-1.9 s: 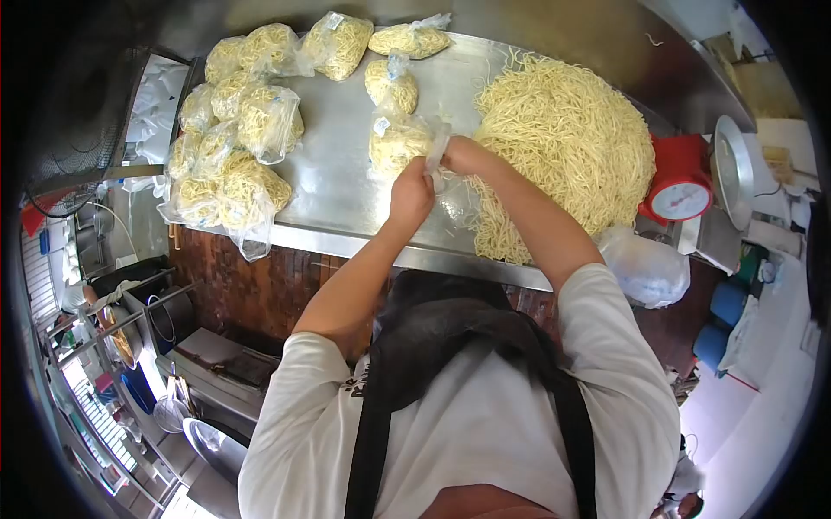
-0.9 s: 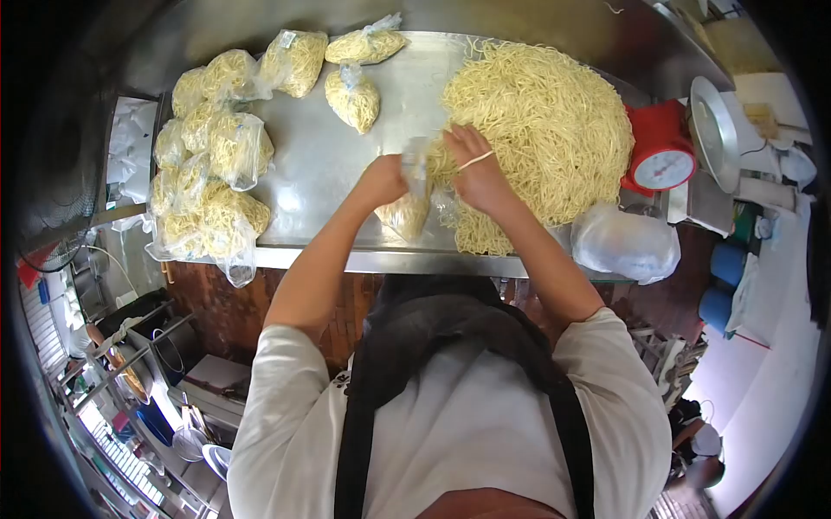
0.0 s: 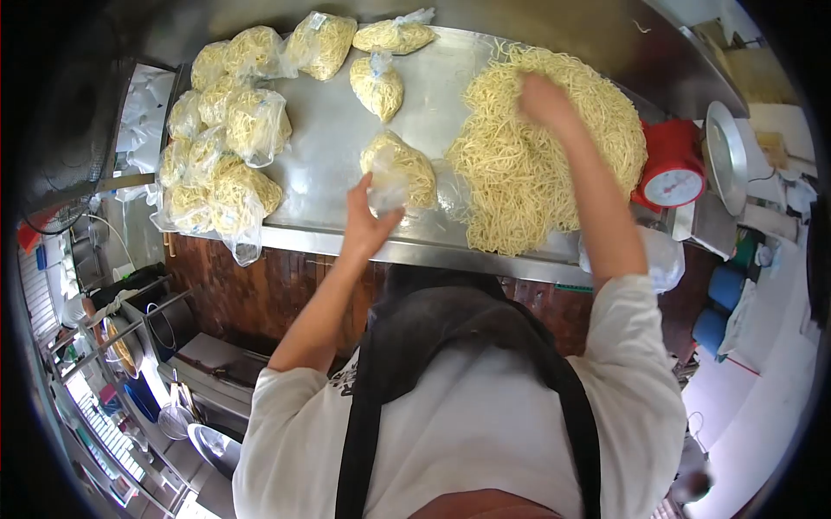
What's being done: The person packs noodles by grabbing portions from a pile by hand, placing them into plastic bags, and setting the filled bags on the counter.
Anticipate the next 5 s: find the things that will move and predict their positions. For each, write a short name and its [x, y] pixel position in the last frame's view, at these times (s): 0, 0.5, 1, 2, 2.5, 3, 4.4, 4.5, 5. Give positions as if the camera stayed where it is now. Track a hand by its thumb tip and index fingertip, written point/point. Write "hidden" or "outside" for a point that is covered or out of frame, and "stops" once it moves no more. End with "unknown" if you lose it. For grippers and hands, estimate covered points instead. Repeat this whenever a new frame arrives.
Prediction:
clear plastic bag of noodles: [397, 173] [394, 172] [397, 168] [778, 215] [762, 214] [767, 226] [511, 246] [504, 243] [490, 234]
left hand: [398, 211]/[370, 177] [392, 189]/[378, 179] [375, 142]/[389, 149] [765, 154]/[758, 148] [778, 185]/[771, 165] [785, 195]/[776, 189] [493, 202]/[497, 194] [489, 202]/[494, 197] [487, 192]/[492, 194]
right hand: [529, 99]/[519, 71] [419, 170]/[412, 166] [434, 134]/[421, 105] [796, 273]/[806, 261] [678, 341]/[685, 328] [688, 335]/[692, 323] unknown

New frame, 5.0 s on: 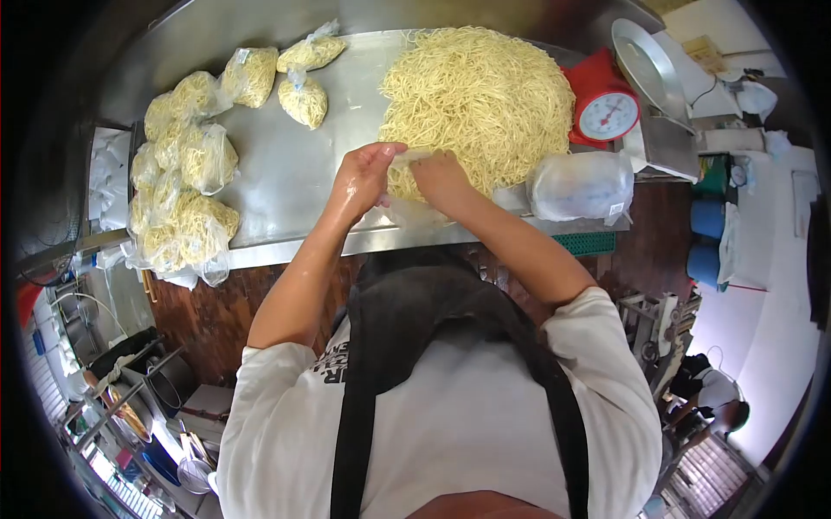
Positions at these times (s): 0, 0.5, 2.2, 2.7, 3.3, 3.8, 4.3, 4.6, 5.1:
clear plastic bag of noodles: [410, 186] [426, 186] [419, 203] [696, 113] [686, 85] [686, 93] [630, 62] [328, 112] [277, 123]
left hand: [393, 146]/[404, 151] [398, 162]/[401, 157] [374, 164]/[382, 170] unknown
right hand: [427, 180]/[421, 172] outside outside [507, 124]/[501, 112] [493, 169]/[486, 166] [508, 189]/[500, 185] [509, 148]/[504, 143] [481, 103]/[477, 89] [398, 198]/[413, 139]

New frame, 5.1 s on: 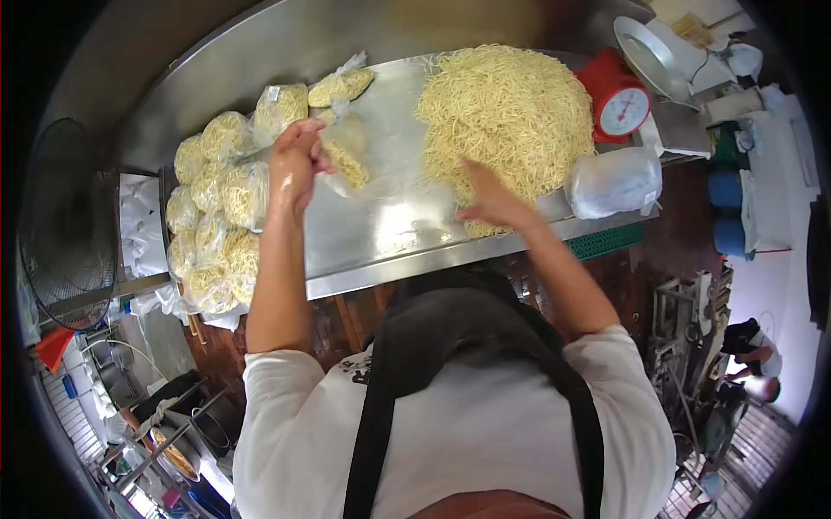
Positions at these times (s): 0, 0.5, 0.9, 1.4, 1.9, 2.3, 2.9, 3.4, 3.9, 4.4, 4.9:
clear plastic bag of noodles: [343, 153] [397, 201] [405, 192] [412, 176] [400, 185] [414, 219] [424, 233] [419, 230] [326, 153] [309, 157] [309, 157]
clear plastic bag of noodles: hidden hidden hidden hidden hidden hidden hidden hidden hidden [589, 102] [421, 182]
left hand: [315, 128]/[323, 126] [402, 193]/[395, 172] [405, 182]/[410, 175] [337, 138]/[375, 129] [412, 205]/[415, 215] [406, 213]/[408, 206] [410, 209]/[407, 196] [411, 217]/[414, 209] [372, 166]/[356, 142] [439, 145]/[466, 158] [373, 174]/[374, 162]
right hand: [459, 216]/[465, 158] [394, 214]/[383, 189] [410, 223]/[409, 197] [399, 163]/[399, 170] [441, 211]/[435, 209] [410, 202]/[405, 196] [424, 214]/[412, 206] [410, 205]/[412, 200] [661, 179]/[668, 170] [642, 178]/[620, 168] [482, 141]/[470, 118]

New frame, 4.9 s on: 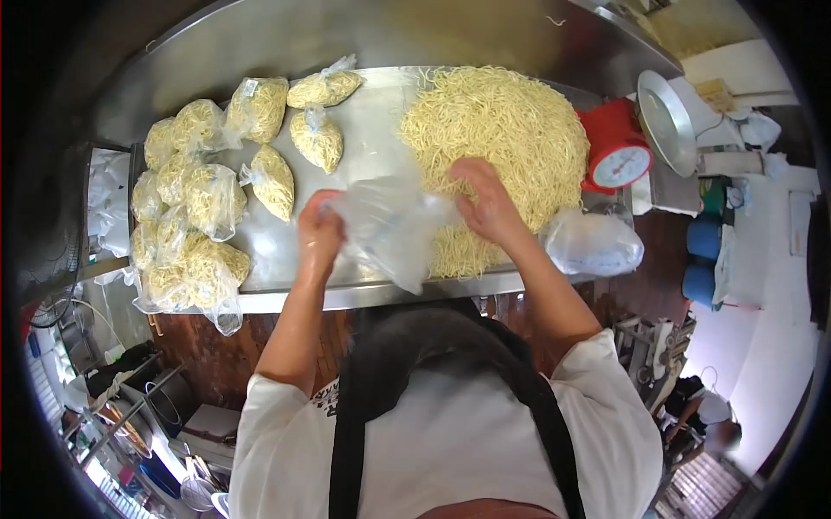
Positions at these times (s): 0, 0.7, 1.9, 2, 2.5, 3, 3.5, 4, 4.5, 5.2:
clear plastic bag of noodles: [387, 227] [354, 154] [343, 183] [358, 183] [360, 185] [343, 245] [342, 209] [333, 207] [341, 210] [331, 215]
handful of yellow noodles: hidden [568, 33] [347, 185] [354, 181] hidden hidden hidden hidden hidden hidden
left hand: [336, 212]/[340, 198] [285, 150]/[291, 155] [375, 220]/[371, 216] [402, 233]/[404, 227] [381, 194]/[389, 179] [335, 235]/[333, 222] [328, 231]/[324, 209] [314, 217]/[317, 211] [306, 214]/[324, 203] [357, 222]/[347, 209]
right hand: [460, 197]/[452, 170] outside [395, 192]/[386, 186] [372, 191]/[365, 186] [413, 212]/[408, 183] [427, 147]/[423, 140] [495, 110]/[479, 99] [354, 218]/[347, 203] [369, 210]/[366, 186] [368, 220]/[365, 210]

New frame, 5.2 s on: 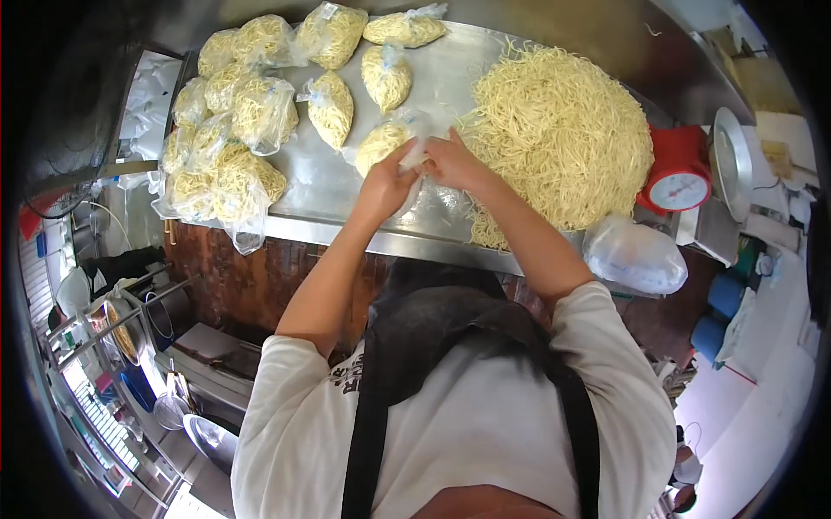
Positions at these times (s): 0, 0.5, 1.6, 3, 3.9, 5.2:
clear plastic bag of noodles: [390, 151] [392, 161] [383, 173] [774, 218] [763, 216] [500, 269]
left hand: [418, 161]/[408, 148] [375, 171]/[373, 168] [362, 174]/[360, 177] [785, 172]/[778, 168] [785, 180]/[776, 173] [506, 247]/[503, 223]
right hand: [426, 166]/[425, 156] [509, 135]/[509, 131] [529, 124]/[532, 117] [801, 241]/[804, 230] [717, 348]/[722, 335] [579, 196]/[560, 192]

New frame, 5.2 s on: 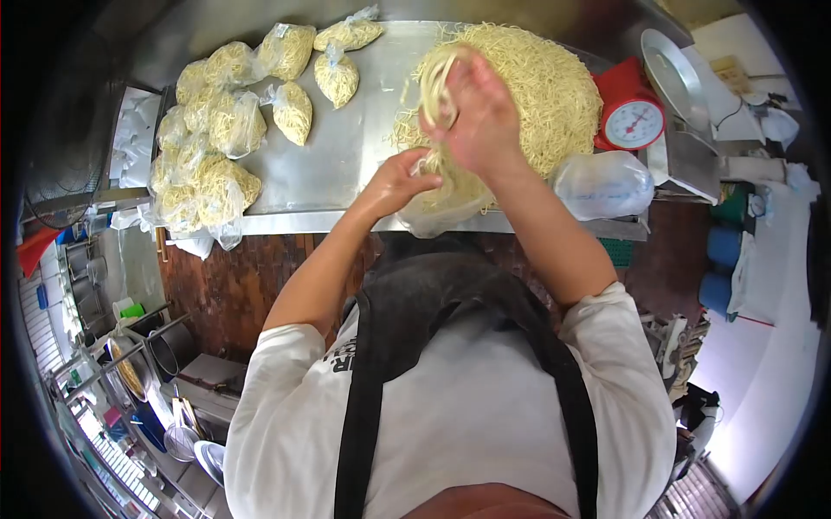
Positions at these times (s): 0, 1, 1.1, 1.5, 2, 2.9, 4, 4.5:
clear plastic bag of noodles: [445, 197] [427, 194] [428, 198] [415, 195] [413, 193] [423, 198] [679, 69] [707, 99]
small bunch of noodle strands: [438, 91] [418, 154] [426, 137] [535, 31] [410, 171] hidden hidden hidden
left hand: [442, 171]/[440, 157] [400, 182]/[393, 176] [406, 183]/[400, 176] [379, 197]/[378, 192] [395, 185]/[402, 169] [432, 172]/[431, 165] [660, 8]/[662, 24] [690, 62]/[686, 61]
right hand: [450, 66]/[435, 70] [436, 147]/[439, 147] [441, 117]/[441, 124] [557, 15]/outside [436, 170]/[424, 159] [433, 167]/[436, 165] [743, 67]/[744, 45] [677, 238]/[692, 226]

